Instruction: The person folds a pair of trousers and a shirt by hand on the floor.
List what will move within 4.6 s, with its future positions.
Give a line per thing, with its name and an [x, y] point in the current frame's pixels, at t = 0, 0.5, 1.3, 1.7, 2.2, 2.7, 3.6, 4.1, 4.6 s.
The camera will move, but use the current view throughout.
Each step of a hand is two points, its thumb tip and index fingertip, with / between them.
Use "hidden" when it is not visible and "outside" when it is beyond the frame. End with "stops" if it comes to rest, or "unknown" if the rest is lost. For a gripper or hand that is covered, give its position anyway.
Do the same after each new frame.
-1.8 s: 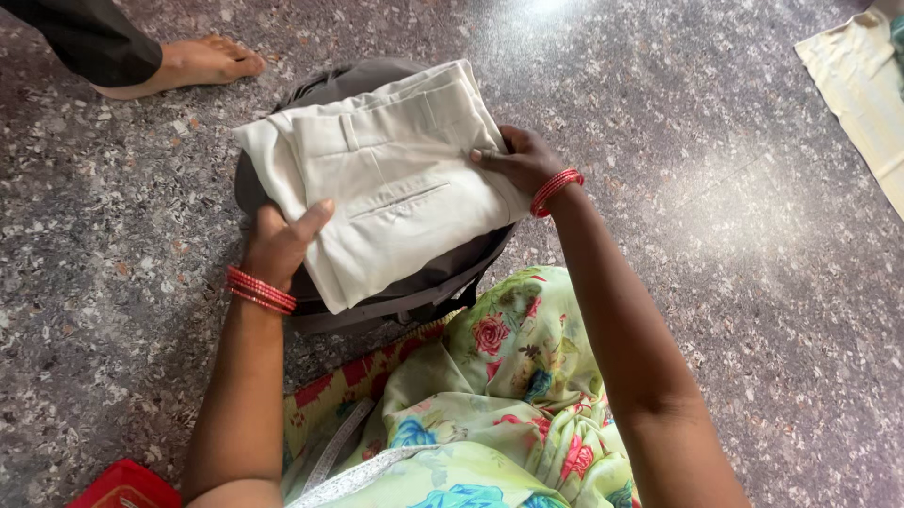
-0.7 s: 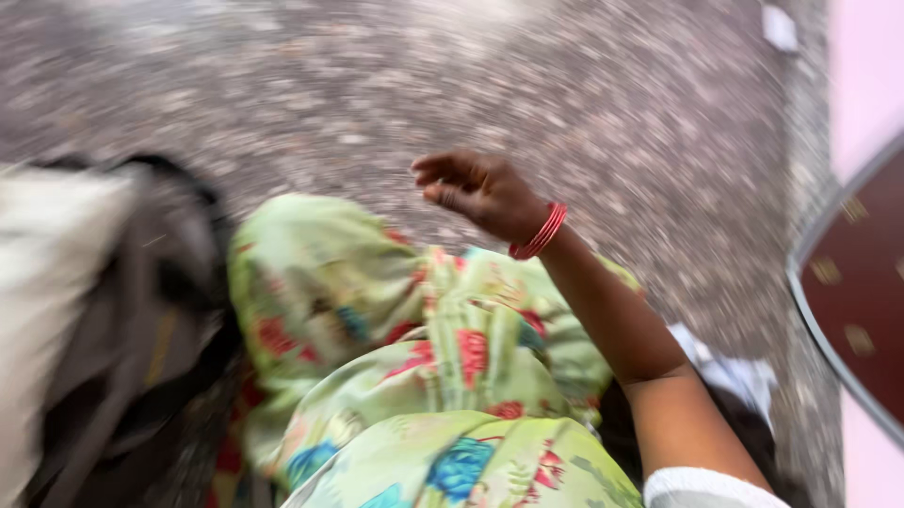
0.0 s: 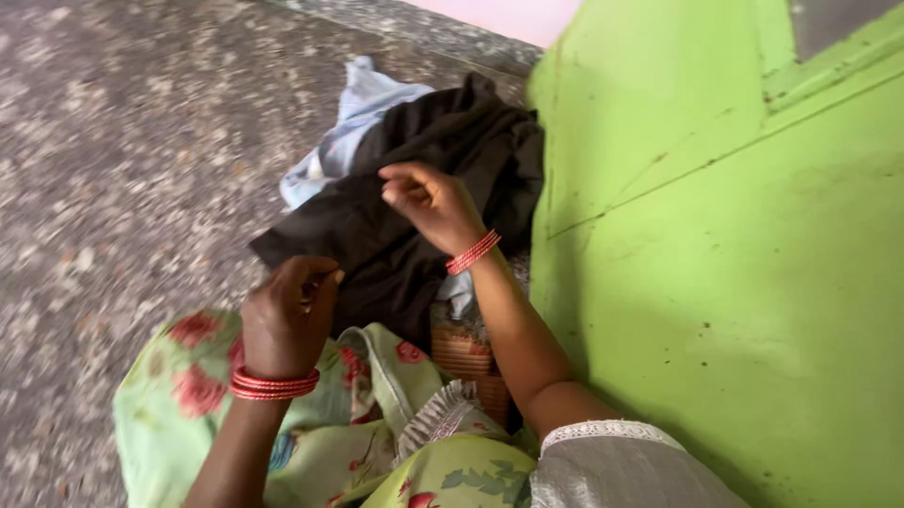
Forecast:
dark brown trousers: [388, 226] [429, 208] [376, 210] [371, 216] [133, 218] [24, 299] [22, 309] outside outside
left hand: [336, 275]/[327, 267] [367, 275]/[365, 268] [331, 264]/[300, 254] [301, 232]/[299, 215] [53, 328]/[41, 303] outside [89, 410]/[27, 410] outside outside
right hand: [392, 198]/[389, 177] [476, 183]/[525, 175] [341, 320]/[328, 281] [418, 309]/[431, 270] [276, 274]/[269, 248] [153, 343]/[122, 335] [180, 331]/[139, 289] [46, 192]/[32, 190] [130, 368]/[66, 364]

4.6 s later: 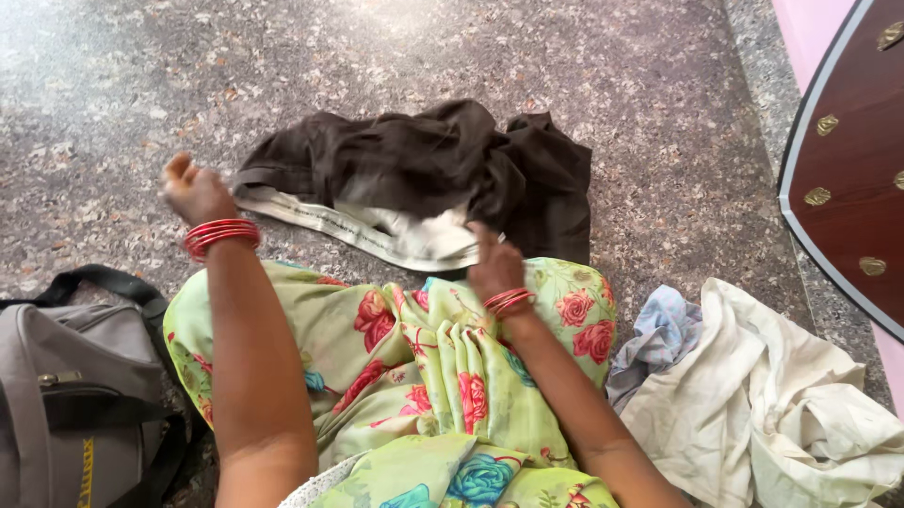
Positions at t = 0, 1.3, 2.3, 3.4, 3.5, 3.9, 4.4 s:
left hand: [218, 174]/[198, 151] [455, 265]/[441, 271] [386, 230]/[379, 248] [387, 226]/[391, 222] [392, 227]/[397, 220] [396, 247]/[392, 216] [383, 239]/[380, 239]
right hand: [486, 254]/[477, 222] [422, 148]/[430, 139] [448, 229]/[451, 204] [456, 227]/[449, 220] [447, 228]/[438, 223] [433, 225]/[429, 218] [440, 224]/[435, 222]

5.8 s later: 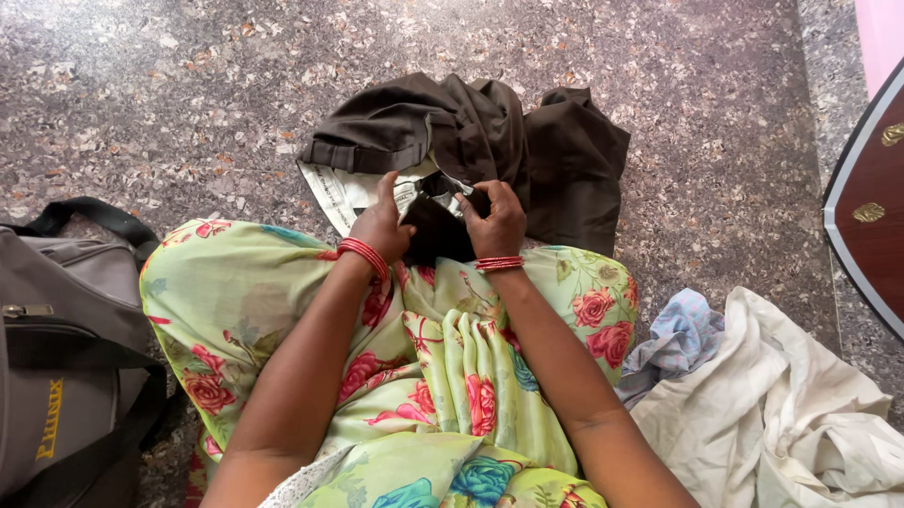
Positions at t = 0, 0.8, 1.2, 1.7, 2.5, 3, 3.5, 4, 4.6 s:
dark brown trousers: [477, 152] [474, 162] [509, 179] [481, 170] [500, 179] [322, 193] [485, 32] [493, 137] [420, 137]
left hand: [409, 237]/[386, 177] [397, 202]/[374, 172] [452, 242]/[418, 219] [284, 116]/[274, 86] [427, 278]/[443, 214] [132, 158]/[98, 129] [209, 33]/[175, 14] [329, 175]/[332, 174] [235, 148]/[197, 113]
right hand: [458, 195]/[478, 190] [471, 227]/[485, 198] [575, 239]/[602, 219] [608, 232]/[631, 219] [433, 262]/[436, 225] [502, 250]/[498, 240] [825, 14]/[803, 12] [619, 237]/[644, 221] [628, 221]/[652, 195]

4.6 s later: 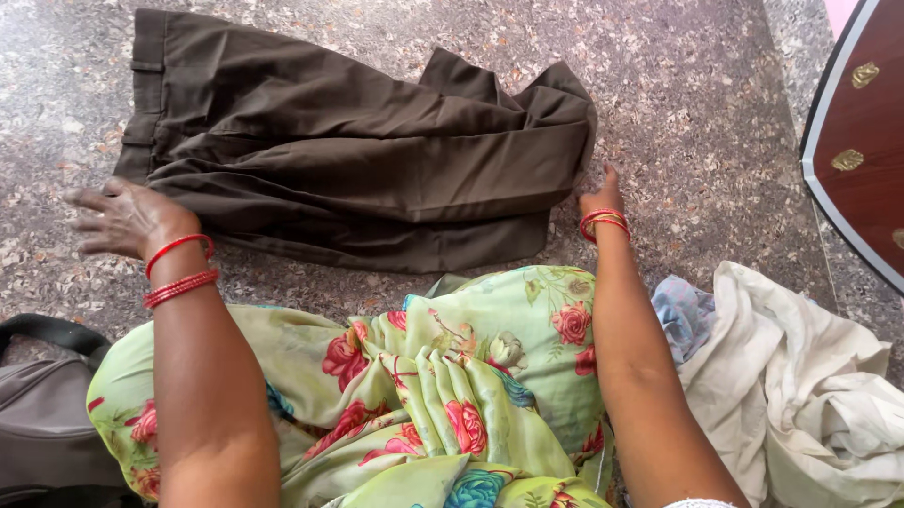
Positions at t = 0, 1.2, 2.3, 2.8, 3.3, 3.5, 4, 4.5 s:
dark brown trousers: [360, 155] [335, 164] [288, 166] [274, 174] [258, 179] [254, 172] [318, 148] [331, 163]
left hand: [163, 215]/[114, 189] [348, 228]/[340, 206] [268, 211]/[193, 192] [272, 202]/[214, 185] [171, 150]/[168, 152] [326, 132]/[320, 125] [297, 144]/[246, 126] [292, 158]/[237, 135]
right hand: [588, 198]/[609, 166] [439, 211]/[420, 196] [633, 154]/[655, 130] [480, 204]/[508, 169] [486, 180]/[500, 158] [510, 152]/[511, 142] [652, 144]/[645, 157] [574, 130]/[588, 136]

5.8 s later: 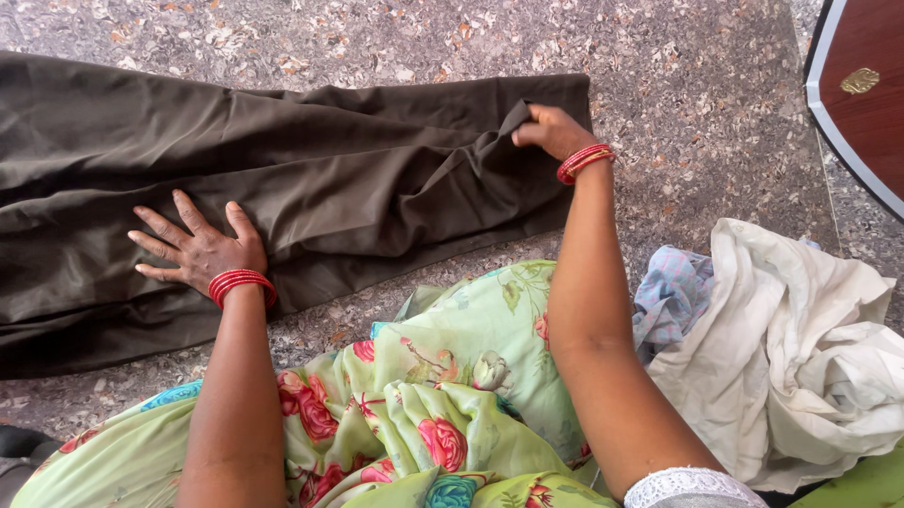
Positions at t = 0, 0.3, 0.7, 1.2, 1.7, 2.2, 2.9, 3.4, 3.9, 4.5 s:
dark brown trousers: [275, 190] [272, 190] [292, 187] [329, 197] [245, 189] [285, 186] [280, 199] [274, 204] [293, 205] [299, 220]
left hand: [232, 204]/[175, 191] [224, 203]/[170, 194] [239, 215]/[192, 201] [206, 248]/[165, 269] [133, 259]/[135, 284] [88, 292]/[100, 303] [184, 281]/[195, 320] [231, 264]/[215, 300] [157, 264]/[134, 296] [79, 304]/[45, 324]
right hand: [517, 132]/[513, 129] [571, 71]/[571, 62] [586, 172]/[582, 171] [615, 154]/[616, 160] [567, 180]/[588, 162] [593, 185]/[608, 168] [600, 208]/[607, 211] [581, 203]/[596, 204] [667, 174]/[673, 172] [682, 56]/[688, 61]

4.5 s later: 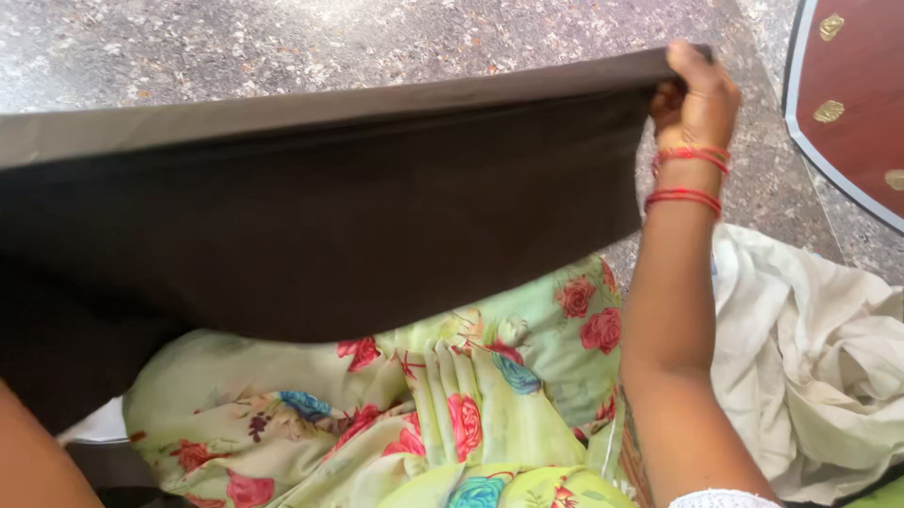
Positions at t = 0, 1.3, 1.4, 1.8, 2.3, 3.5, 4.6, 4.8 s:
dark brown trousers: [297, 212] [281, 176] [279, 176] [257, 175] [237, 178] [246, 181] [260, 200] [233, 202]
left hand: [81, 282]/[48, 301] [378, 233]/[353, 193] [378, 233]/[351, 193] [378, 233]/[352, 192] [372, 227]/[347, 193] [457, 212]/[423, 167] [362, 245]/[340, 237] [334, 218]/[333, 219]
right hand: [681, 53]/[688, 60] [588, 183]/[603, 190] [589, 178]/[604, 185] [441, 176]/[439, 167] [424, 202]/[425, 188] [422, 122]/[449, 90] [499, 153]/[507, 129] [399, 195]/[383, 176]

